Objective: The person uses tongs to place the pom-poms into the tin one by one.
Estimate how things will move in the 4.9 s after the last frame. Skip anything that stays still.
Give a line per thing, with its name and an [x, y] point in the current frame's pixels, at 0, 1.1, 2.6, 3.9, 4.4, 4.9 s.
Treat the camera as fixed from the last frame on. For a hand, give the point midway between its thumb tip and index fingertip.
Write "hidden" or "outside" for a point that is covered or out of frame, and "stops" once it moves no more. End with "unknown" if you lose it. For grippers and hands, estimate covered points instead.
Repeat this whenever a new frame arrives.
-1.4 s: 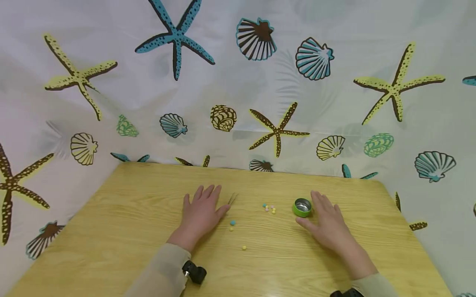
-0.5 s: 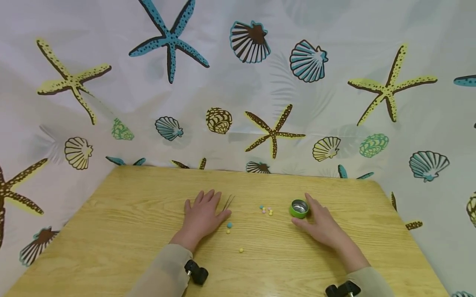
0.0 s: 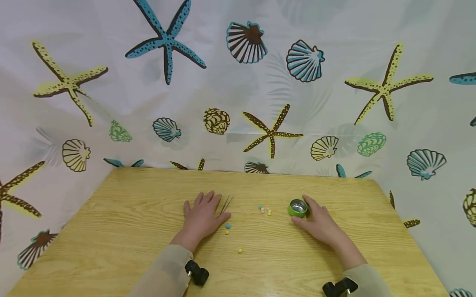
metal tweezers: [226, 204] [223, 203] [220, 199] [216, 200] [214, 202] [208, 214]
small green tin: [297, 208] [296, 209] [290, 217] stops
left hand: [214, 198] [213, 200] [209, 196] [210, 195] [209, 197] [207, 209]
right hand: [279, 200] [277, 202] [272, 208] [270, 210] stops

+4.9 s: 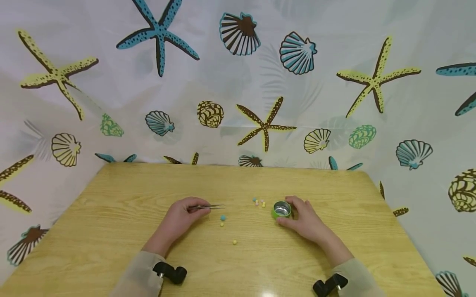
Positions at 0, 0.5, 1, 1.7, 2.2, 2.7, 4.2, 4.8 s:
metal tweezers: [203, 207] [203, 213] [203, 213] [202, 211] [210, 203] [229, 197] [263, 203] [248, 201]
larger blue pom-pom: [223, 218] [223, 218] [222, 218] [219, 213] [227, 202] [245, 196] hidden hidden
left hand: [201, 202] [201, 208] [200, 209] [199, 207] [206, 198] [223, 193] [251, 199] [238, 197]

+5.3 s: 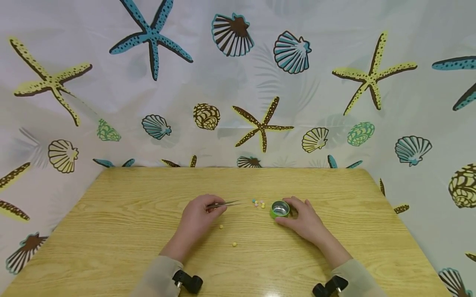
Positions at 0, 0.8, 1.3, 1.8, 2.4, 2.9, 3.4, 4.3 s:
metal tweezers: [222, 205] [199, 214] [198, 220] stops
left hand: [216, 200] [199, 208] [197, 213] stops

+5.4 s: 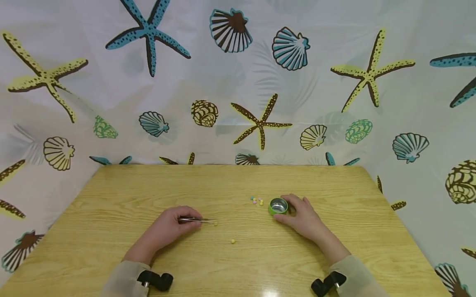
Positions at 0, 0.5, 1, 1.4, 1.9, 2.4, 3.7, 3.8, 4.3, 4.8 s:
metal tweezers: [196, 220] [194, 220] [194, 220] [200, 208] [220, 203] [244, 199] [251, 202] [248, 203] [228, 211] [212, 220]
yellow pom-pom: [216, 224] [215, 223] [215, 222] [220, 208] [239, 203] [260, 199] [279, 209] stops
left hand: [194, 214] [192, 214] [192, 214] [197, 205] [215, 199] [234, 196] [240, 198] [238, 198] [222, 206] [209, 215]

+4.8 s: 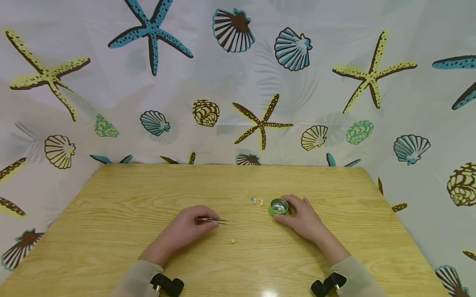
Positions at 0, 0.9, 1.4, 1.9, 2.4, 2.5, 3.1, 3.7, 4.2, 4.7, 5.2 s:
metal tweezers: [212, 220] [215, 231] [214, 230] [215, 230] [212, 230] [212, 230] [210, 224] [211, 222] [215, 223] [215, 223] [219, 210]
yellow pom-pom: [233, 241] [233, 241] [233, 241] [233, 241] [231, 239] [231, 236] [231, 227] [234, 227] [234, 227] [235, 227] [238, 209]
left hand: [209, 215] [209, 224] [208, 224] [208, 224] [207, 224] [207, 223] [205, 218] [206, 216] [208, 218] [209, 218] [212, 207]

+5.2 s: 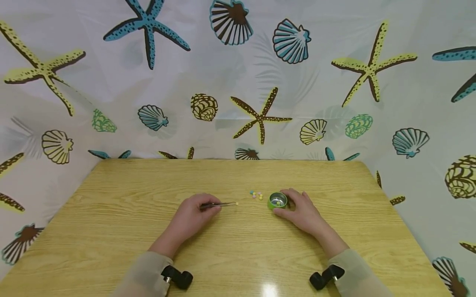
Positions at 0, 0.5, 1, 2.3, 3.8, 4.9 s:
metal tweezers: [218, 205] [236, 194] [255, 195] [240, 189] [238, 193] [238, 189]
yellow pom-pom: [237, 204] [254, 192] [273, 195] hidden hidden hidden
left hand: [211, 201] [228, 191] [244, 192] [231, 186] stops

